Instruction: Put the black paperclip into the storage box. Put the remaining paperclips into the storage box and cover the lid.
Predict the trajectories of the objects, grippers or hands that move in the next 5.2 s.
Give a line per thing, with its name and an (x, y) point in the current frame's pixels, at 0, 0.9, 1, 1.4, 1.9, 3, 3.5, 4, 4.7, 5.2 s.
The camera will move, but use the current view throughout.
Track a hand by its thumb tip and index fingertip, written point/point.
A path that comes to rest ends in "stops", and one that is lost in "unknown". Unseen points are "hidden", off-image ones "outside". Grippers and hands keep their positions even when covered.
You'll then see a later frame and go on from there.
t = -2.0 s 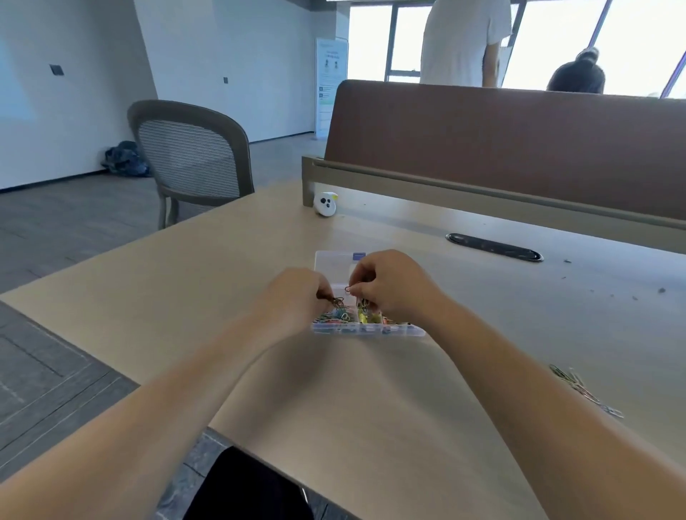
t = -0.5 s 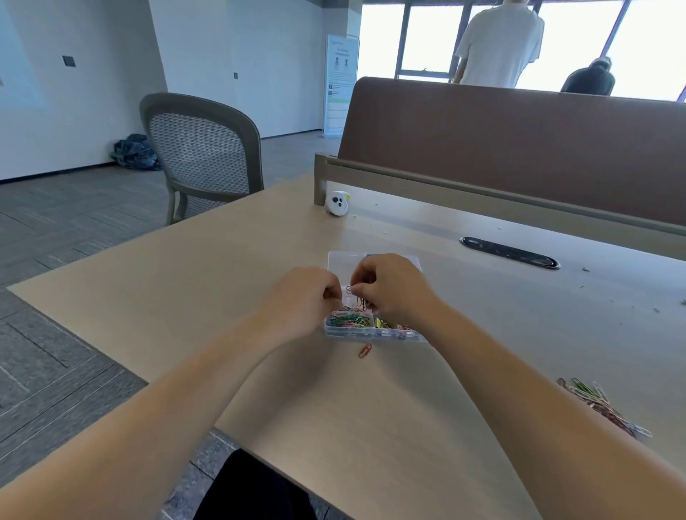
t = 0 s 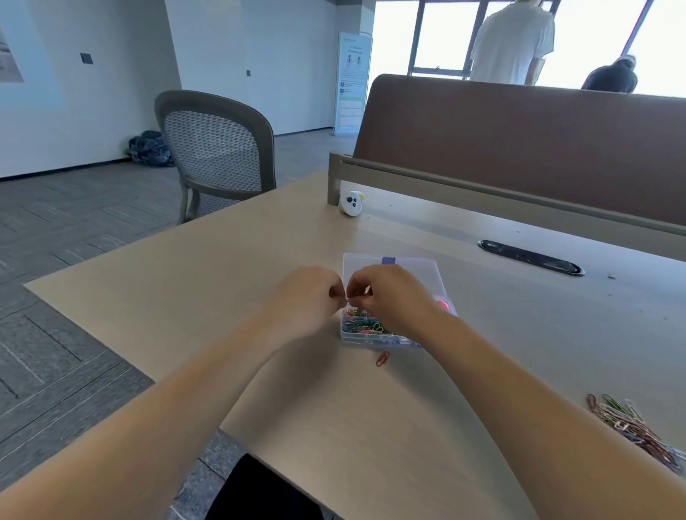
pile of colored paperclips: (635, 429) (635, 429) (635, 429) (635, 429) (635, 429) (635, 429) (635, 429) (643, 456) (654, 472) (635, 453)
small bunch of colored paperclips: (353, 308) (366, 312) (364, 311) (366, 313) hidden hidden hidden hidden hidden hidden
left hand: (344, 293)/(343, 294) (352, 295)/(356, 298) (353, 294)/(355, 296) (357, 293)/(358, 297) (381, 337)/(380, 344) (377, 303)/(381, 309) (520, 364)/(513, 363) (600, 435)/(587, 416) (613, 430)/(624, 431) (623, 477)/(607, 433)
right hand: (351, 297)/(346, 295) (380, 290)/(361, 294) (377, 294)/(357, 296) (386, 289)/(367, 292) (416, 323)/(408, 333) (420, 319)/(411, 327) (546, 367)/(529, 372) (674, 455)/(663, 463) outside/(638, 414) (627, 478)/(620, 428)

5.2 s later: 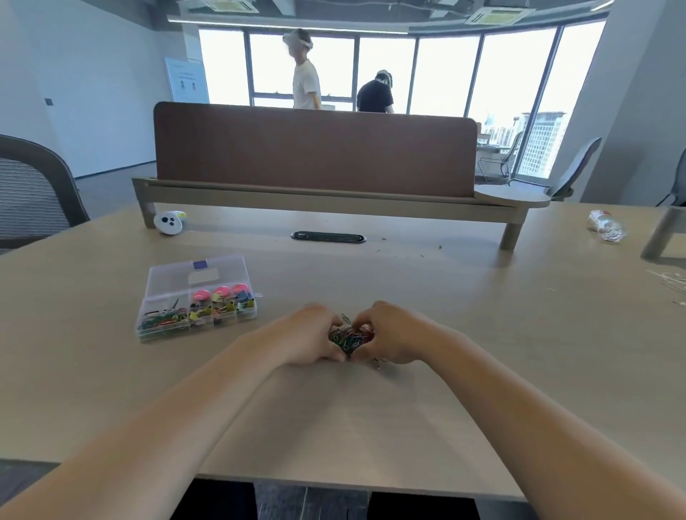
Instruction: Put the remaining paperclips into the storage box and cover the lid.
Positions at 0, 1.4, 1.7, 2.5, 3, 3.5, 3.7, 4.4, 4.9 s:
small bunch of colored paperclips: hidden (338, 321) (319, 318) (180, 290) (173, 290) (175, 301) stops
left hand: (346, 356)/(343, 334) (327, 314)/(326, 315) (310, 308)/(309, 310) (168, 281)/(170, 283) (165, 279)/(167, 280) (164, 297)/(168, 299) (163, 299)/(168, 297) (168, 300)/(173, 303) (164, 293)/(172, 294)
right hand: (349, 355)/(354, 329) (361, 318)/(360, 320) (338, 312)/(337, 315) (200, 290)/(199, 292) (184, 289)/(182, 290) stops

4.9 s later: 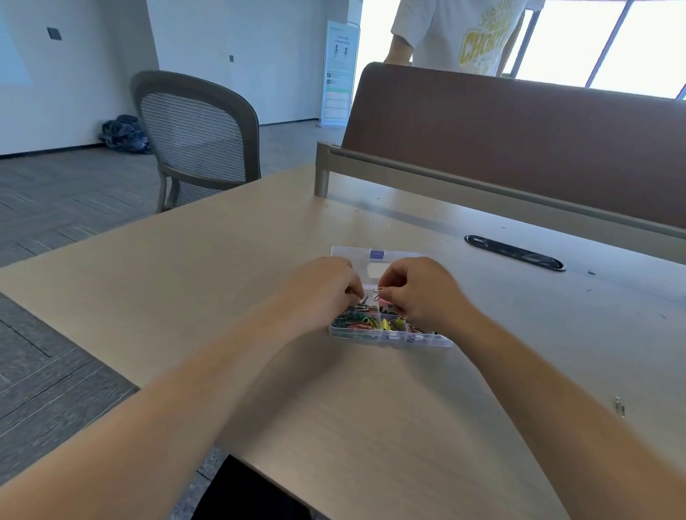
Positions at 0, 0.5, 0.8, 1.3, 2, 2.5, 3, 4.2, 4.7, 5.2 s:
pile of colored paperclips: (580, 421) (580, 421) (580, 421) (580, 421) (580, 421) (580, 421) (596, 425) (584, 422) (595, 433) (610, 443)
small bunch of colored paperclips: (370, 300) (362, 290) (345, 285) (348, 302) hidden hidden hidden hidden hidden hidden
left hand: (361, 288)/(365, 290) (346, 272)/(350, 277) (332, 269)/(339, 274) (338, 272)/(343, 277) (450, 312)/(442, 322) (608, 479)/(550, 414) (609, 428)/(598, 410) (605, 460)/(570, 410) (593, 425)/(599, 429) (612, 412)/(603, 414)
right hand: (382, 288)/(380, 291) (369, 283)/(367, 287) (348, 279)/(344, 279) (356, 282)/(344, 281) (478, 318)/(466, 318) (655, 469)/(659, 451) (657, 450)/(644, 449) (609, 462)/(610, 419) (634, 434)/(644, 441) (661, 433)/(662, 437)

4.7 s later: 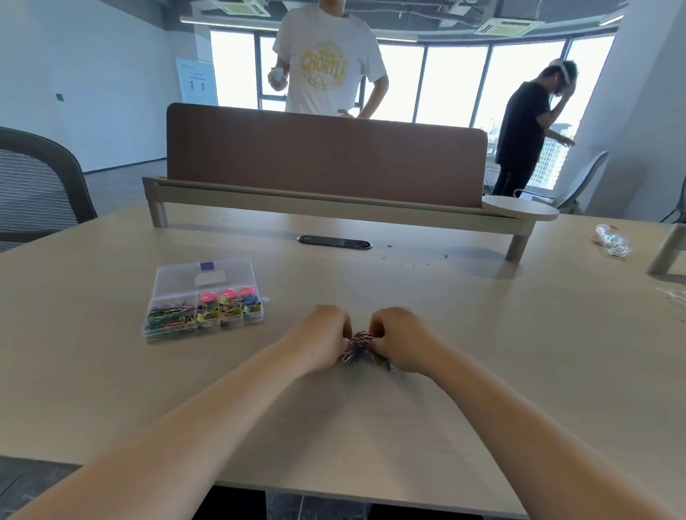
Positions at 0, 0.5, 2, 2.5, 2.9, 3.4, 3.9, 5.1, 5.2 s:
small bunch of colored paperclips: hidden (356, 331) (183, 282) (165, 283) (164, 291) (164, 301) hidden hidden hidden
left hand: (346, 340)/(351, 342) (346, 326)/(342, 329) (174, 288)/(176, 289) (152, 280)/(156, 284) (152, 283)/(158, 286) (156, 281)/(160, 285) (216, 284)/(219, 288) (359, 349)/(350, 330) (360, 364)/(347, 331)
right hand: (374, 338)/(375, 339) (376, 329)/(375, 331) (191, 278)/(194, 278) (173, 283)/(174, 282) (168, 293)/(160, 289) (182, 285)/(164, 283) (235, 276)/(226, 277) (393, 363)/(396, 343) (394, 368)/(395, 343)

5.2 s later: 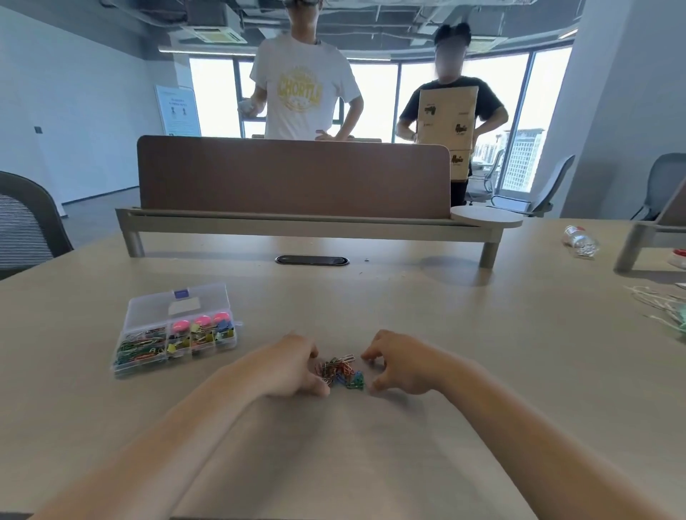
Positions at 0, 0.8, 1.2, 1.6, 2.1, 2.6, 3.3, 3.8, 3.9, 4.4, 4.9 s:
small bunch of colored paperclips: hidden hidden hidden (336, 345) (271, 330) (161, 309) (152, 317) (138, 321) (137, 325) stops
left hand: (332, 383)/(319, 351) (333, 361)/(333, 362) (329, 354)/(329, 359) (319, 344)/(320, 346) (258, 328)/(256, 334) (147, 310)/(145, 313) (138, 321)/(140, 322) (125, 321)/(132, 322) (124, 321)/(130, 320) (126, 323)/(135, 321) (129, 313)/(132, 319)
right hand: (366, 385)/(367, 360) (341, 361)/(341, 356) (354, 355)/(348, 357) (352, 348)/(349, 346) (290, 334)/(289, 337) (178, 313)/(177, 315) (162, 312)/(161, 311) (145, 315)/(145, 315) (144, 317)/(144, 317) (146, 321)/(138, 322) (147, 322)/(139, 322)

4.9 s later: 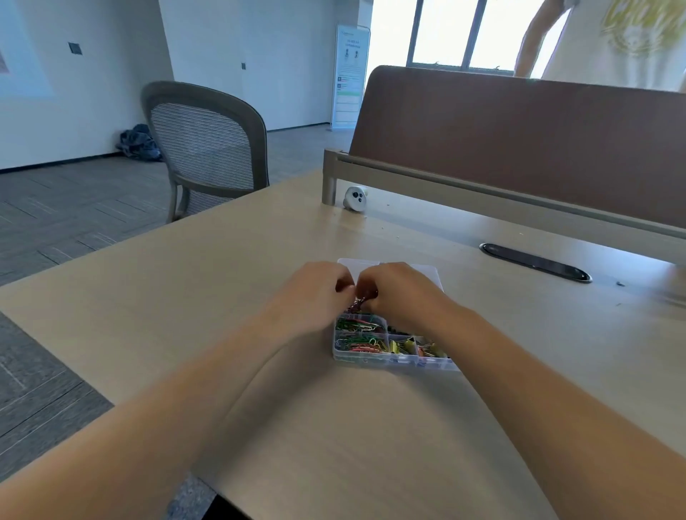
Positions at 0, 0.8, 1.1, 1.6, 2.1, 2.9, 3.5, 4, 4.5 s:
pile of colored paperclips: (640, 485) (640, 485) (640, 485) (640, 485) (640, 485) (640, 485) (645, 481) (617, 468) (627, 478)
small bunch of colored paperclips: (356, 303) (368, 306) (369, 306) (371, 304) (356, 310) hidden hidden hidden hidden
left hand: (353, 285)/(351, 291) (355, 295)/(361, 298) (360, 290)/(366, 291) (359, 295)/(367, 295) (352, 292)/(353, 295) (499, 346)/(495, 356) (658, 508)/(624, 468) (626, 468)/(634, 478) (640, 476)/(644, 483)
right hand: (364, 299)/(356, 295) (385, 289)/(365, 286) (379, 295)/(366, 280) (379, 295)/(372, 288) (364, 298)/(354, 297) (527, 349)/(517, 355) outside (672, 497)/outside outside

